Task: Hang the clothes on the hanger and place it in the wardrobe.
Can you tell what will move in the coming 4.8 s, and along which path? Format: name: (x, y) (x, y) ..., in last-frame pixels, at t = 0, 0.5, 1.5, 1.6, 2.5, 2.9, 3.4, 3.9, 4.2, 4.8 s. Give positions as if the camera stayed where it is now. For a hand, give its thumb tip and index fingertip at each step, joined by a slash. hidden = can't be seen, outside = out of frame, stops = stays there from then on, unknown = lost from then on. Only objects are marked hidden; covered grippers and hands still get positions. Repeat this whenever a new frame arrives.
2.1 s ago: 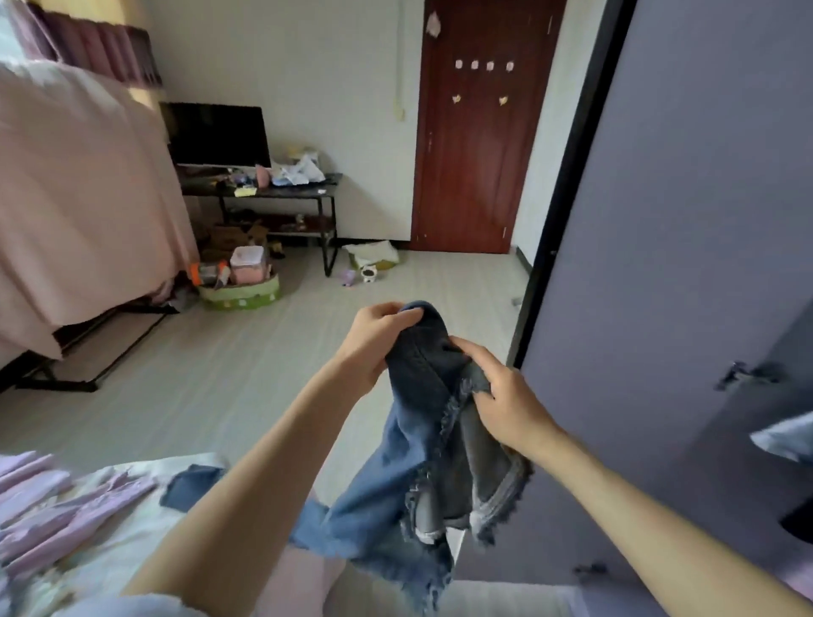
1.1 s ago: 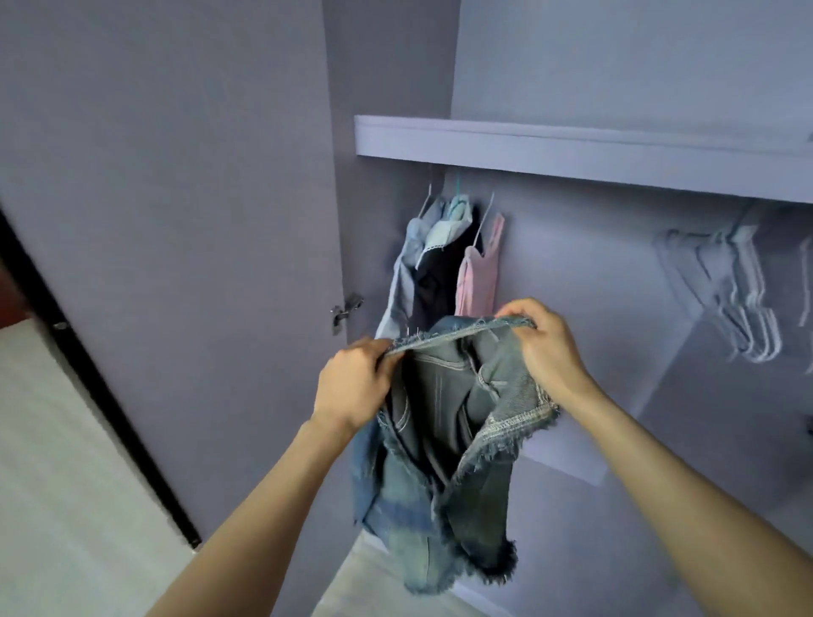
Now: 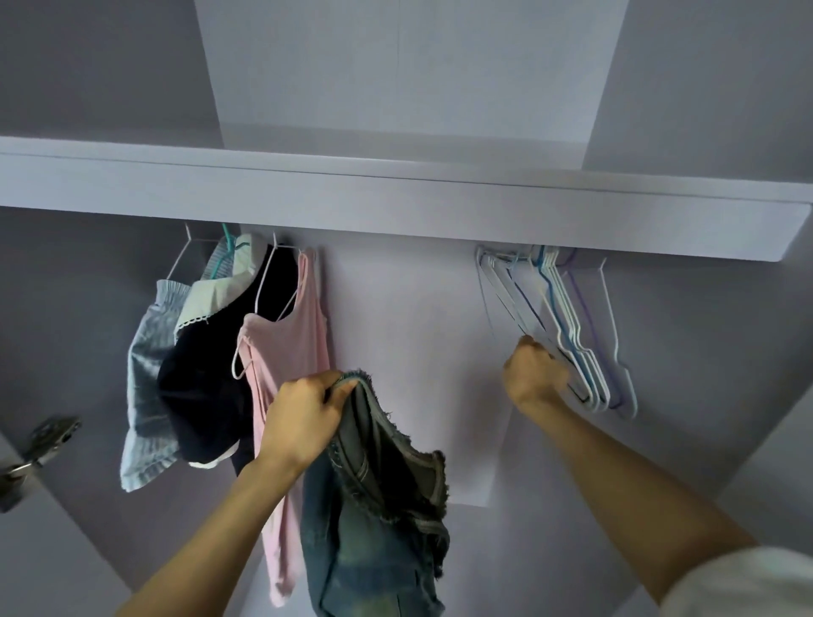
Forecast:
frayed denim jacket: (375, 509) (330, 505) outside outside outside outside outside outside outside outside
light blue wire hanger: (498, 293) (470, 317) (339, 562) outside (283, 585) (304, 558) outside outside outside outside
left hand: (351, 377)/(340, 405) (330, 373)/(329, 386) (124, 565)/outside (105, 585)/outside outside outside outside outside outside outside
right hand: (518, 358)/(526, 351) (462, 329)/(452, 314) (409, 499)/(395, 510) (368, 541)/(354, 532) (245, 475)/(258, 446) (300, 466)/(314, 439) (191, 528)/(198, 516) (153, 514)/(126, 555) (197, 517)/(222, 517) (351, 505)/(339, 483)

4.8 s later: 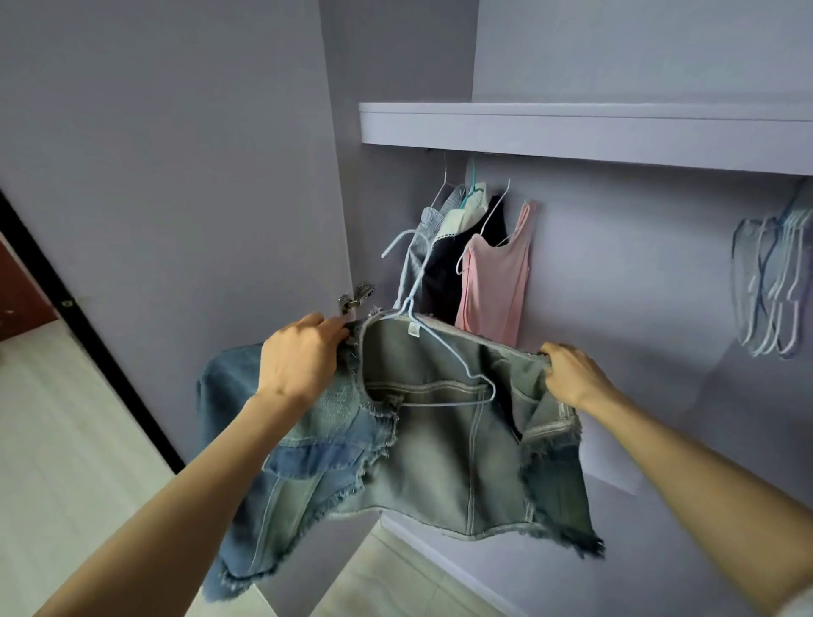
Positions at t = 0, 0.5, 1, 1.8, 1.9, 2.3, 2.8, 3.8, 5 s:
frayed denim jacket: (394, 445) (399, 432) (383, 422) (421, 448) (421, 438) (412, 424) (407, 420) (409, 422) (426, 437)
light blue wire hanger: (404, 350) (400, 313) (408, 319) (393, 335) (395, 338) (404, 329) (349, 305) (382, 310) (464, 324)
left hand: (332, 335)/(336, 336) (336, 316)/(339, 326) (331, 315)/(337, 321) (376, 329)/(375, 315) (370, 321)/(377, 318) (354, 328)/(382, 313) (322, 286)/(332, 280) (363, 286)/(368, 279) (356, 319)/(367, 322)
right hand: (554, 369)/(544, 356) (481, 361)/(471, 365) (487, 333)/(488, 328) (501, 326)/(497, 329) (500, 329)/(495, 333) (496, 312)/(514, 339) (526, 336)/(526, 342) (494, 310)/(497, 306) (461, 282)/(457, 302)

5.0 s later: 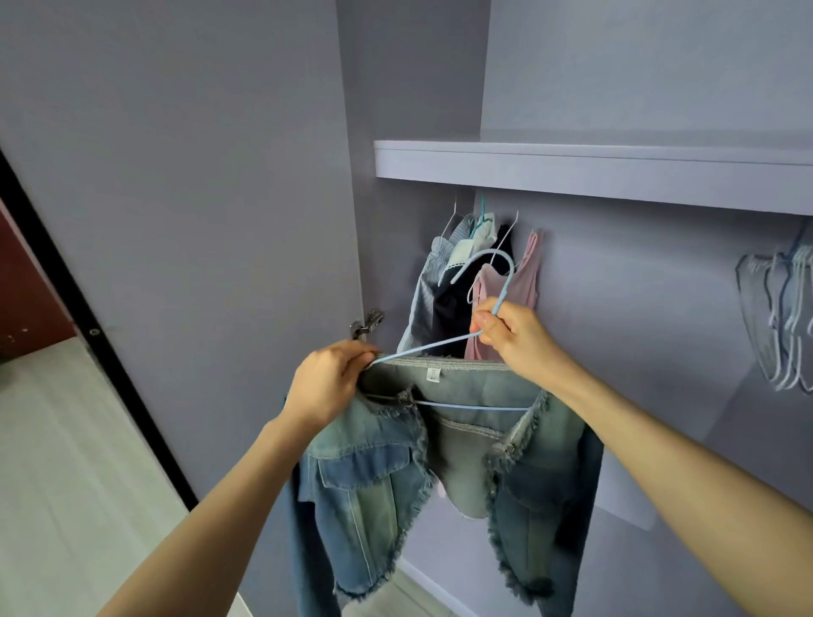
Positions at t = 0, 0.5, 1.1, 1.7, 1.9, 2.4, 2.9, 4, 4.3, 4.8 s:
frayed denim jacket: (438, 471) (449, 471) (460, 476) (530, 513) (604, 547) (558, 402) (518, 357) (528, 335) stops
light blue wire hanger: (476, 356) (486, 357) (474, 362) (533, 387) (603, 395) (579, 272) (538, 241) (545, 244) stops
pink tank top on a hanger: (506, 293) (506, 293) (506, 293) (506, 293) (506, 293) (469, 302) (481, 302) (498, 316) stops
left hand: (369, 349)/(379, 351) (363, 371)/(361, 355) (390, 363)/(395, 367) (448, 373)/(462, 373) (451, 359)/(463, 353) (478, 298)/(481, 268) (484, 291)/(488, 271) (399, 401)/(399, 377) (204, 596)/(201, 569) unknown
right hand: (474, 314)/(470, 334) (494, 311)/(491, 326) (502, 317)/(483, 306) (643, 427)/(652, 438) (710, 442)/(703, 445) (579, 307)/(581, 313) (537, 273)/(543, 273) (469, 419)/(460, 417) (310, 554)/(306, 572) unknown

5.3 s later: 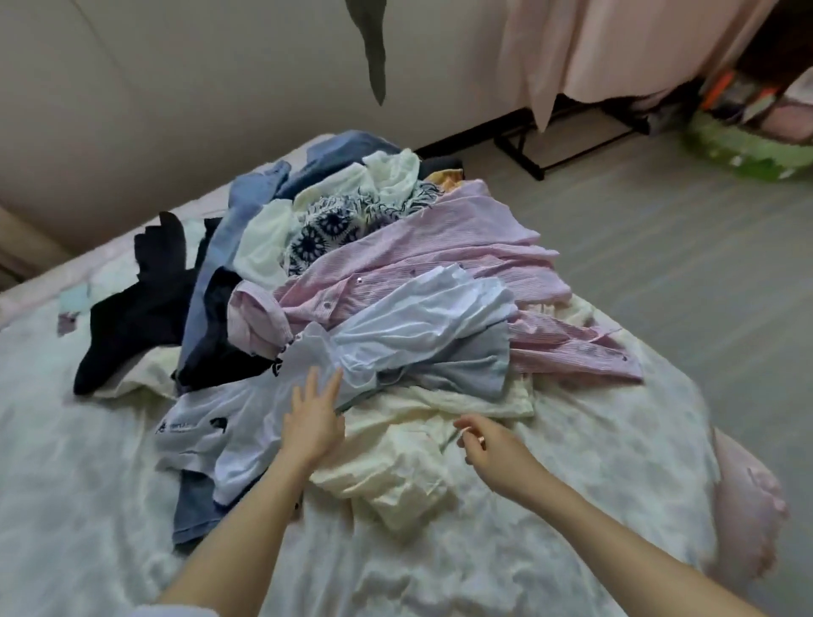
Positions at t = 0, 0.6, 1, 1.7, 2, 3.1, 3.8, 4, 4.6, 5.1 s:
white T-shirt with black cat print: (330, 363) (351, 372) (537, 446) hidden hidden hidden hidden hidden hidden hidden
left hand: (334, 412)/(334, 364) (372, 379)/(379, 381) (648, 465)/(614, 386) unknown
right hand: (464, 429)/(451, 421) (397, 427)/(403, 357) (658, 441)/(642, 441) unknown

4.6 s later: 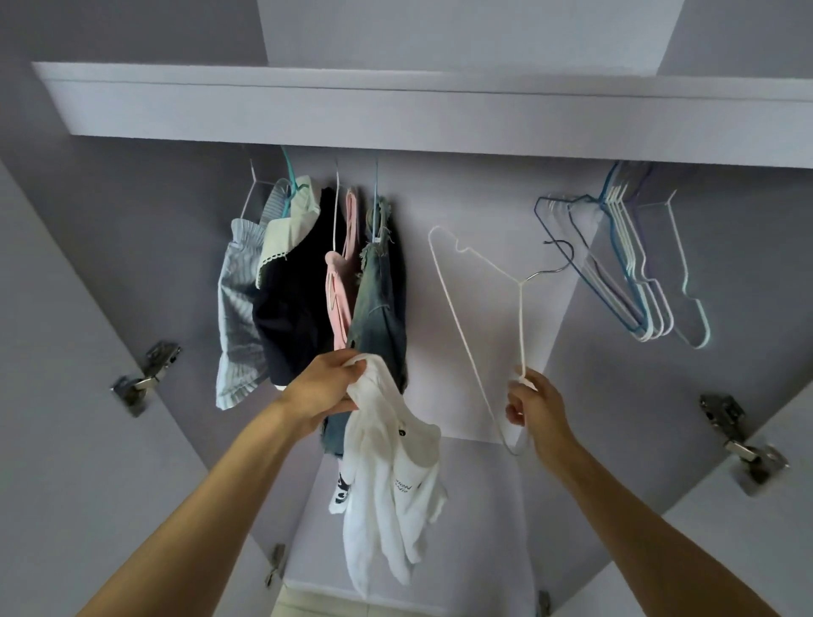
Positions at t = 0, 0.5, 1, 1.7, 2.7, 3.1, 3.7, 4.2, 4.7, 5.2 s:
white T-shirt with black cat print: (387, 471) (364, 509) (359, 499) (335, 499) (302, 491) (318, 463) (368, 465) (337, 478) (339, 487) (353, 490)
cream hanger with metal hook: (495, 318) (564, 350) (502, 376) (420, 359) (362, 319) (391, 364) (404, 363) (380, 362) stops
left hand: (365, 363)/(380, 365) (346, 391)/(354, 395) (335, 386)/(350, 388) (304, 352)/(295, 379) (299, 344)/(302, 362) (229, 374)/(224, 379) (226, 392)/(227, 403) (235, 395)/(222, 398) (254, 406)/(261, 402) (301, 380)/(308, 368)
right hand: (512, 382)/(511, 373) (518, 391)/(515, 400) (549, 381)/(525, 411) (470, 341)/(486, 375) (396, 321)/(409, 350) (421, 324)/(437, 351) (394, 321)/(417, 345) (364, 324)/(391, 348) (367, 321)/(395, 348) (372, 319)/(400, 348)

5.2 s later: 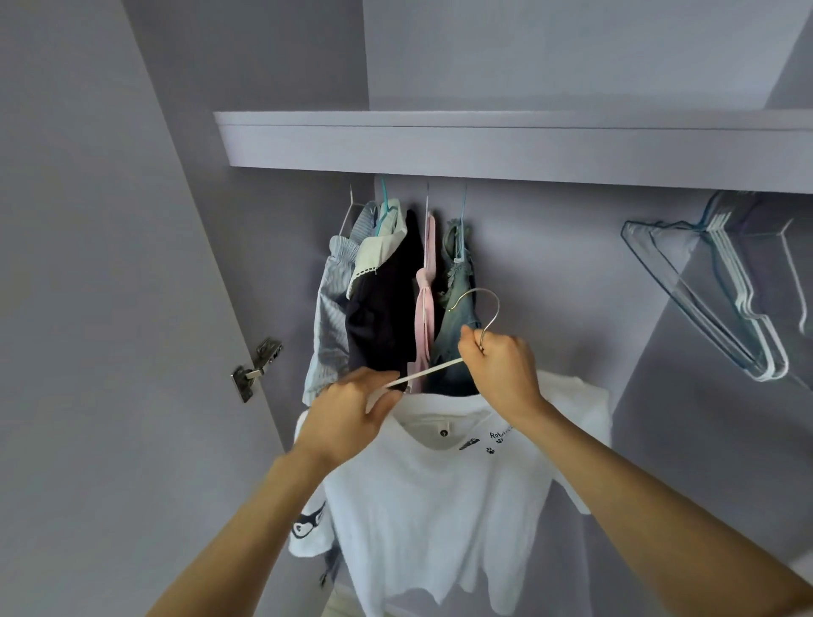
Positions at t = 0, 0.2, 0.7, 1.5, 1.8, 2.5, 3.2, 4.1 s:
frayed denim jacket: (456, 318) (456, 318) (456, 318) (456, 318) (486, 381) (435, 370) (432, 346) (441, 514)
white T-shirt with black cat print: (438, 490) (434, 486) (408, 466) (502, 520) (658, 560) (513, 409) (489, 358) hidden
cream hanger with metal hook: (467, 371) (461, 368) (422, 354) (486, 435) (566, 435) (530, 264) (493, 237) hidden
left hand: (394, 381)/(398, 372) (392, 379)/(396, 387) (342, 368)/(348, 366) (416, 399)/(428, 387) (462, 354)/(472, 326) (470, 333)/(479, 308) (449, 339)/(462, 307) outside
right hand: (462, 331)/(491, 361) (474, 340)/(478, 358) (597, 389)/(600, 392) (611, 460)/(610, 462) (680, 454)/(670, 439) (566, 315)/(566, 337) (512, 290)/(517, 296) outside

